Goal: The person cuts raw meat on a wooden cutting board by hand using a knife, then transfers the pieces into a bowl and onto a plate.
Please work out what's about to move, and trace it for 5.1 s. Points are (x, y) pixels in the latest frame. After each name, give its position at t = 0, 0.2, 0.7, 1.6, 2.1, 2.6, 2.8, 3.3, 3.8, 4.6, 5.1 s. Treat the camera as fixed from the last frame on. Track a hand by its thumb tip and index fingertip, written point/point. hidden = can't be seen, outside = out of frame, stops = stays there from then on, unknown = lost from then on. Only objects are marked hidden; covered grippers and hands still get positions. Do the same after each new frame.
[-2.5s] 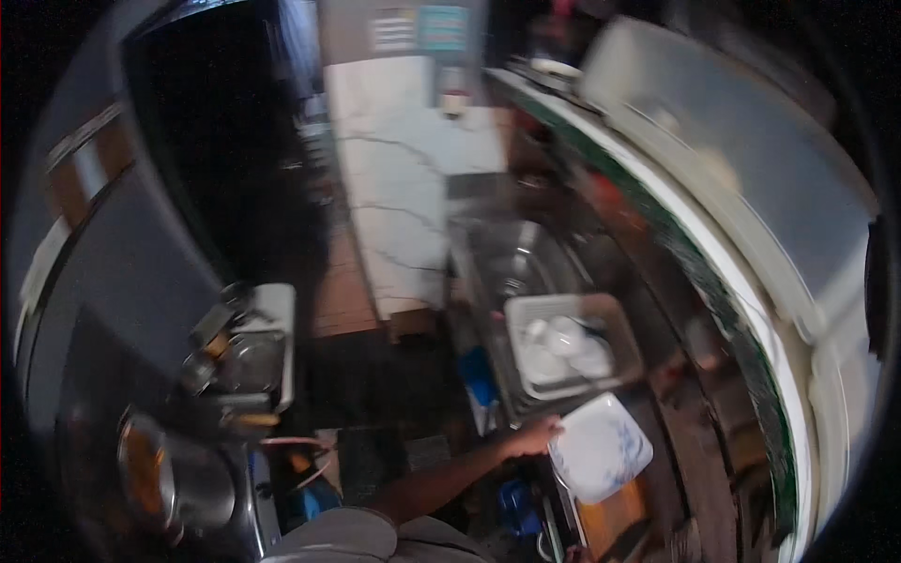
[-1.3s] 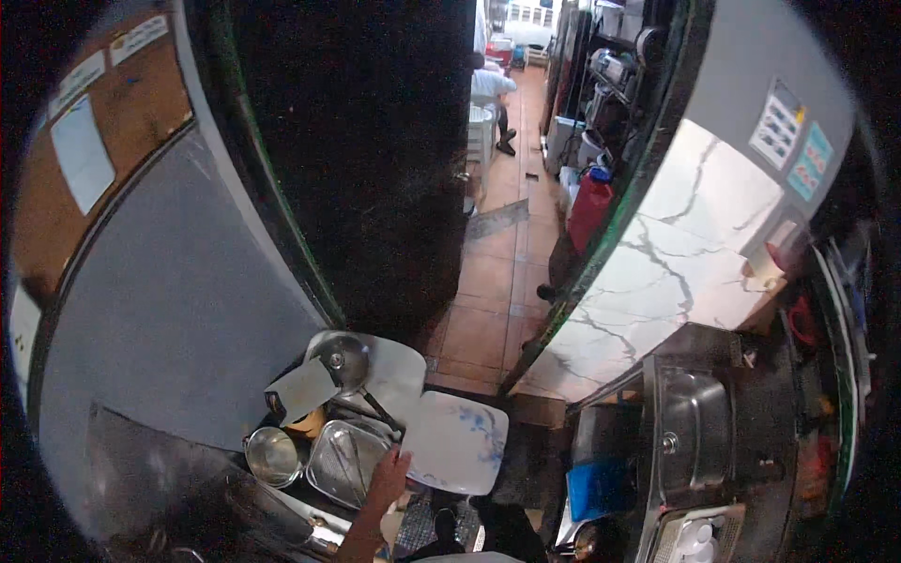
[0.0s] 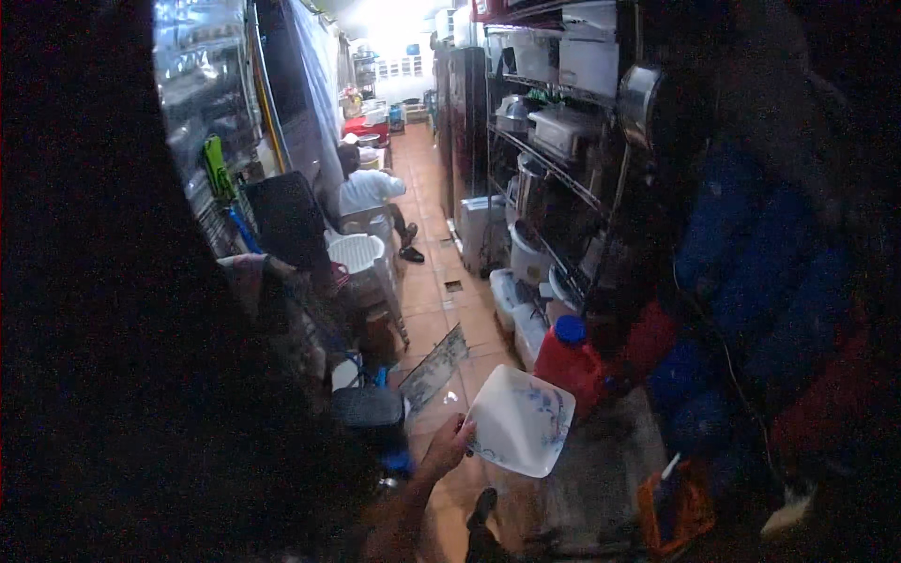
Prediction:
square white plate with blue flowers: (518, 419) (490, 308) (405, 223) (441, 138) (420, 121) (412, 113) (409, 110) (397, 112) (383, 117) stops
clear plastic bag of meat: hidden hidden (369, 158) (369, 158) (369, 158) (369, 158) (369, 158) (379, 118) (371, 119) stops
left hand: (471, 420)/(471, 425) (448, 305)/(450, 312) (387, 224)/(386, 228) (430, 136)/(431, 140) (411, 128)/(412, 128) (399, 118)/(399, 120) (397, 115)/(395, 116) (381, 120)/(380, 121) (372, 121)/(370, 120) (374, 120)/(372, 122) (374, 126)/(373, 127)
right hand: (539, 535)/(540, 534) (532, 453)/(533, 454) (493, 286)/(494, 287) (448, 139)/(447, 142) (425, 118)/(425, 121) (416, 110)/(416, 112) (414, 107)/(413, 109) (401, 109)/(401, 111) (386, 114)/(385, 116) stops

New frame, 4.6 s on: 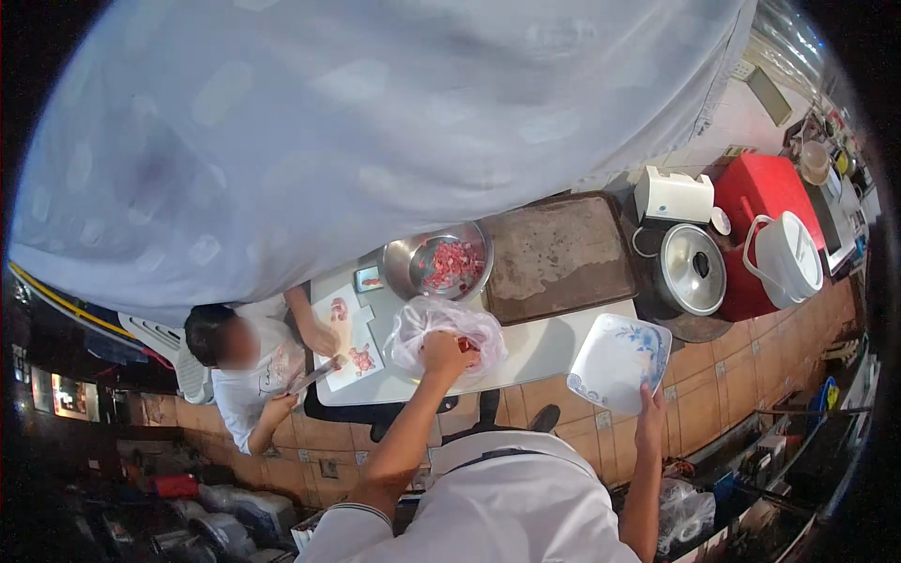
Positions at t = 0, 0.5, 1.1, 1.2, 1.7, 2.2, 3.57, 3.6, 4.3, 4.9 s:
square white plate with blue flowers: (619, 363) (620, 356) (607, 391) (576, 396) (525, 378) (503, 369) (548, 327) (549, 327) (562, 329) (556, 359)
handful of raw meat strips: hidden hidden hidden hidden (451, 373) (472, 359) (548, 329) (549, 328) (561, 329) (556, 359)
clear plastic bag of meat: (446, 339) (437, 344) (457, 356) (438, 364) (438, 373) (429, 407) (436, 355) (438, 353) (442, 357) (454, 347)
left hand: (475, 351)/(456, 339) (465, 351)/(453, 346) (457, 359)/(443, 362) (450, 366)/(438, 366) (452, 388)/(443, 359) (474, 368)/(476, 336) (455, 362)/(431, 355) (454, 362)/(435, 359) (448, 357)/(443, 360) (464, 365)/(455, 364)
right hand: (643, 381)/(643, 370) (650, 376)/(648, 367) (633, 405)/(627, 394) (615, 409)/(609, 397) (556, 390)/(557, 377) (539, 378)/(534, 365) (577, 348)/(571, 335) (578, 348)/(573, 335) (592, 348)/(585, 336) (588, 376)/(580, 366)

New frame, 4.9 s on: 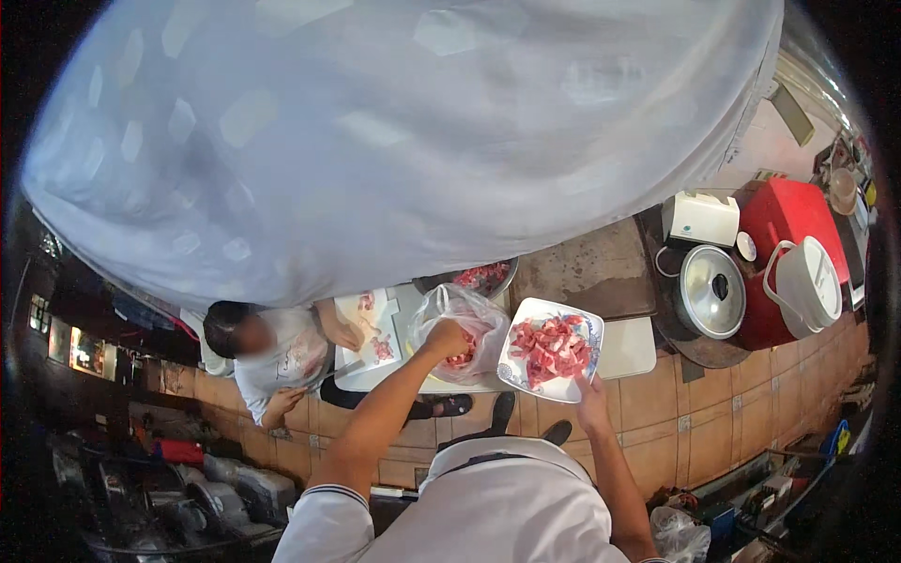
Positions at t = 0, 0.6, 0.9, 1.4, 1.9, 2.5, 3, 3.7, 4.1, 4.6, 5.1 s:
square white plate with blue flowers: (550, 350) (540, 360) (529, 348) (534, 340) (523, 340) (258, 478) (167, 491) (127, 457) (121, 434) (111, 401) (108, 386)
handful of raw meat strips: (550, 350) (540, 358) (532, 351) hidden hidden hidden hidden hidden hidden hidden hidden
handful of raw meat strips: (459, 349) (465, 330) (493, 314) (536, 332) (527, 332) (257, 475) (165, 487) (127, 455) (121, 433) (111, 401) (108, 385)
clear plastic bag of meat: (459, 331) (449, 347) (449, 347) (449, 347) (449, 347) hidden hidden hidden hidden hidden hidden
left hand: (466, 347)/(458, 346) (460, 329)/(458, 311) (488, 327)/(492, 293) (545, 374)/(546, 324) (550, 375)/(534, 325) (258, 506)/(228, 484) (164, 495)/(152, 486) (127, 453)/(121, 453) (115, 438)/(112, 438) (111, 401)/(107, 398) (102, 380)/(100, 379)
right hand: (579, 369)/(574, 360) (566, 377)/(562, 368) (554, 365)/(552, 354) (562, 356)/(556, 348) (563, 360)/(559, 345) (288, 485)/(295, 468) (174, 487)/(174, 480) (129, 447)/(131, 448) (131, 433)/(133, 434) (113, 396)/(114, 396) (116, 377)/(116, 377)

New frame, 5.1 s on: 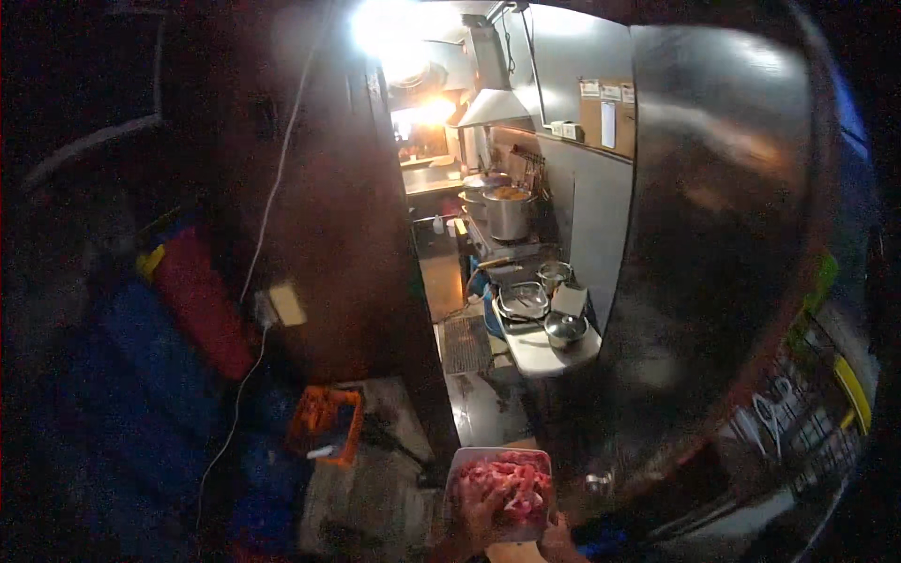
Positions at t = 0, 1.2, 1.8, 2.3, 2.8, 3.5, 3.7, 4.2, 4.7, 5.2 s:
square white plate with blue flowers: (500, 494) (508, 212) (418, 198) (377, 196) hidden hidden hidden hidden hidden hidden
kitchen knife: hidden (372, 236) (372, 236) (372, 236) (372, 236) (372, 236) (353, 181) stops
steel bowl of diced meat: hidden (364, 253) (364, 253) (364, 253) (355, 215) stops
handful of raw meat strips: (503, 490) (509, 211) (418, 197) (377, 196) hidden hidden hidden hidden hidden hidden
left hand: (536, 514)/(534, 475) (510, 211)/(508, 196) (422, 192)/(417, 187) (370, 189)/(366, 190) (360, 183)/(357, 183) (348, 180)/(346, 182) (341, 183)/(340, 186) (338, 182)/(335, 183) (342, 179)/(339, 182) (359, 180)/(351, 179)
right hand: (563, 518)/(559, 509) (523, 218)/(526, 222) (429, 201)/(428, 202) (384, 194)/(382, 195) (345, 194)/(343, 195) (344, 188)/(342, 187) (356, 180)/(355, 181) stops

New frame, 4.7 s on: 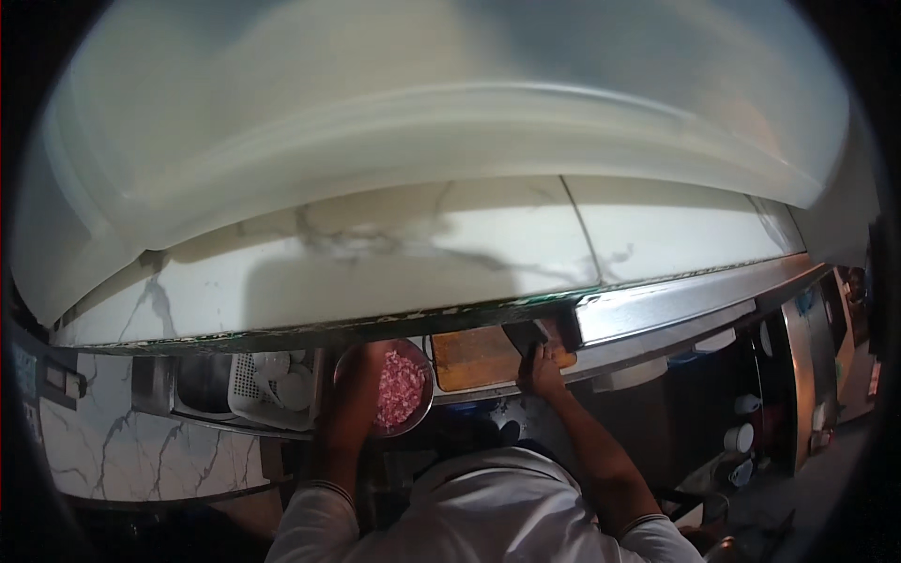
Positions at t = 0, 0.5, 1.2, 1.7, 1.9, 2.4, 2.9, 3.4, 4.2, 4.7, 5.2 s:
kitchen knife: (528, 342) (548, 330) (542, 341) (543, 333) (535, 325) (530, 342) (522, 345) (496, 341) (510, 344) (567, 341) (558, 337)
small bunch of raw meat pieces: hidden (496, 344) (505, 341) (508, 330) (503, 326) (497, 338) (499, 350) (473, 342) (471, 350) stops
left hand: (423, 292)/(415, 279) (499, 361)/(492, 320) (494, 342)/(494, 320) (494, 345)/(497, 319) (488, 339)/(490, 313) (487, 339)/(486, 318) (475, 347)/(465, 332) (471, 351)/(464, 334) (390, 304)/(385, 295) (385, 298)/(379, 289) (505, 334)/(501, 319)
right hand: (536, 359)/(542, 340) (550, 349)/(556, 338) (549, 342)/(547, 334) (545, 341)/(559, 331) (537, 331)/(549, 321) (533, 354)/(539, 350) (512, 335)/(516, 339) (490, 341)/(498, 330) (513, 361)/(523, 347) (565, 354)/(572, 361) (566, 350)/(575, 346)

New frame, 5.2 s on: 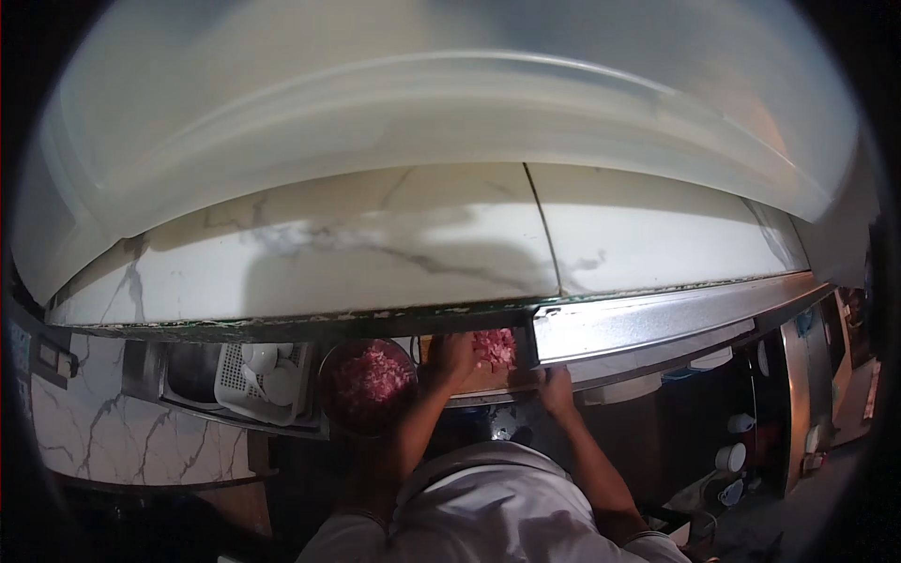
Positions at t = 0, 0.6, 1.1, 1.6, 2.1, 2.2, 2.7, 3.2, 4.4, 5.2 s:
kitchen knife: (531, 349) (494, 354) (471, 354) (477, 351) (462, 358) (449, 356) (451, 352) (451, 356) (435, 351) (423, 365)
left hand: (475, 345)/(471, 330) (453, 354)/(448, 324) (446, 368)/(435, 333) (446, 361)/(437, 348) (438, 369)/(427, 352) (434, 373)/(423, 358) (438, 375)/(427, 341) (437, 372)/(412, 337) (421, 376)/(400, 347) (419, 392)/(401, 370)
right hand: (539, 363)/(548, 359) (486, 348)/(492, 340) (463, 359)/(480, 341) (458, 368)/(476, 340) (456, 355)/(466, 331) (449, 366)/(455, 341) (457, 368)/(467, 349) (455, 371)/(466, 356) (442, 369)/(452, 352) (431, 379)/(440, 359)

